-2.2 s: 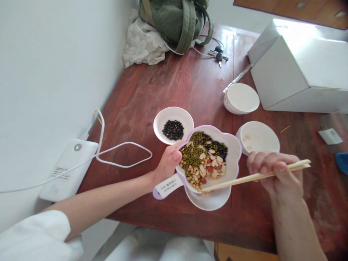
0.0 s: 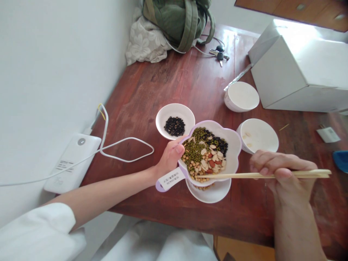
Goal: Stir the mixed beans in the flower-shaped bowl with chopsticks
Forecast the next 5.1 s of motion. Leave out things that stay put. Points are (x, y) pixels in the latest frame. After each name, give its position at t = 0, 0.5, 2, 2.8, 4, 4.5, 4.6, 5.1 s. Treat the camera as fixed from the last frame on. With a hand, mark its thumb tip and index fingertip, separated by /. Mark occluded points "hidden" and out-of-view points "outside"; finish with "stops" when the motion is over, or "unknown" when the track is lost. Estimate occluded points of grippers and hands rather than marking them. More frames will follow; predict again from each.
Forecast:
pair of wooden chopsticks: (262, 175) (260, 172) (259, 171) (257, 173) (259, 173) (257, 170) (253, 169) (253, 172)
right hand: (281, 175)/(263, 175) (280, 168)/(262, 173) (278, 169)/(261, 172) (277, 170)/(261, 173) (276, 172)/(261, 174) (281, 162)/(264, 169) (274, 164)/(259, 169) (271, 171)/(257, 172)

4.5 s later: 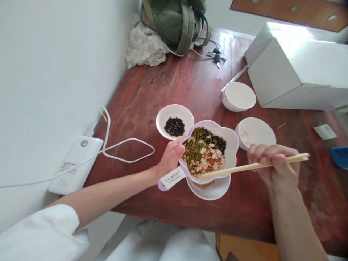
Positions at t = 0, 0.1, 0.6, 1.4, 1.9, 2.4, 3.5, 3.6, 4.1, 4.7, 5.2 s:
purple flower-shaped bowl of mixed beans: (208, 152) (207, 152) (207, 152) (208, 152) (204, 151) (202, 149) (203, 150) (202, 151) (202, 150) stops
pair of wooden chopsticks: (254, 166) (251, 166) (250, 168) (269, 169) (288, 167) (308, 190) (265, 179) (264, 177) (245, 150) outside (316, 153)
white bowl with soybeans: (208, 185) (208, 185) (208, 185) (208, 185) (208, 185) (208, 185) (237, 148) (238, 146) (222, 121) stops
left hand: (182, 144)/(202, 138) (181, 144)/(202, 138) (184, 144)/(202, 139) (181, 144)/(202, 138) (179, 138)/(195, 136) (171, 134)/(189, 133) (176, 134)/(189, 126) (175, 134)/(190, 126) (173, 134)/(189, 130) (173, 134)/(187, 125) (172, 133)/(187, 126)
right hand: (277, 158)/(261, 165) (270, 160)/(256, 165) (267, 166)/(254, 169) (321, 168)/(272, 172) outside/(304, 168) outside/(314, 191) (253, 187)/(237, 167) (253, 187)/(237, 167) (232, 156)/(227, 148) outside outside/(319, 157)

